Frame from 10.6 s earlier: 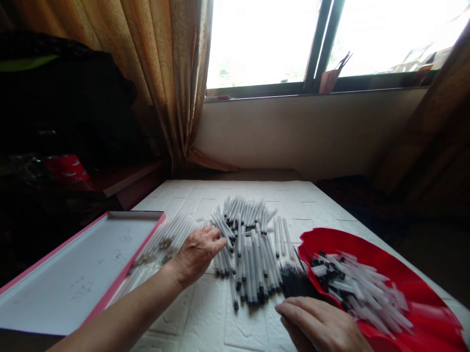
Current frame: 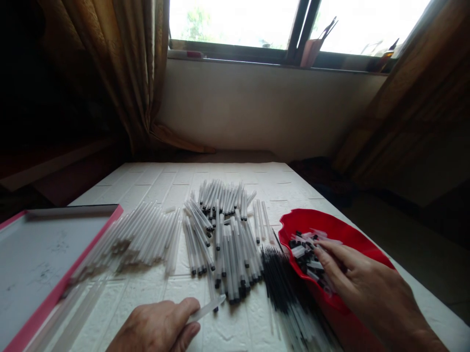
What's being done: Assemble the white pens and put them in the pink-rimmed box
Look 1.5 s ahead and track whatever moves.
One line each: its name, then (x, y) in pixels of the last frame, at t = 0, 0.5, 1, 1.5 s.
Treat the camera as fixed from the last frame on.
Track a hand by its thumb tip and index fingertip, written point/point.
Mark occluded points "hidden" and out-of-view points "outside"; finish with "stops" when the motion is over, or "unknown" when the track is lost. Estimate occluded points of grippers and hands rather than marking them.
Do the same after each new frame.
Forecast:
right hand: (319, 250)/(314, 241) (296, 292)/(282, 280) (287, 301)/(273, 290) (285, 296)/(271, 293)

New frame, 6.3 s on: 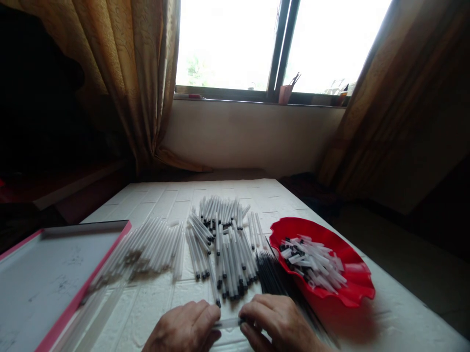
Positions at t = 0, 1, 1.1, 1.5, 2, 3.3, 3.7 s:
translucent white pen barrel: (225, 323) (231, 320) (227, 311) (200, 288) (196, 304) (227, 335) hidden
small black pen end plug: (242, 321) (251, 315) (256, 304) hidden hidden hidden hidden
translucent white pen cap: hidden hidden (281, 319) hidden hidden hidden (285, 272)
right hand: (245, 318)/(243, 324) (254, 311)/(248, 316) (263, 301)/(254, 305) (315, 260)/(308, 247) (199, 349)/outside (245, 340)/outside (287, 278)/(277, 275)

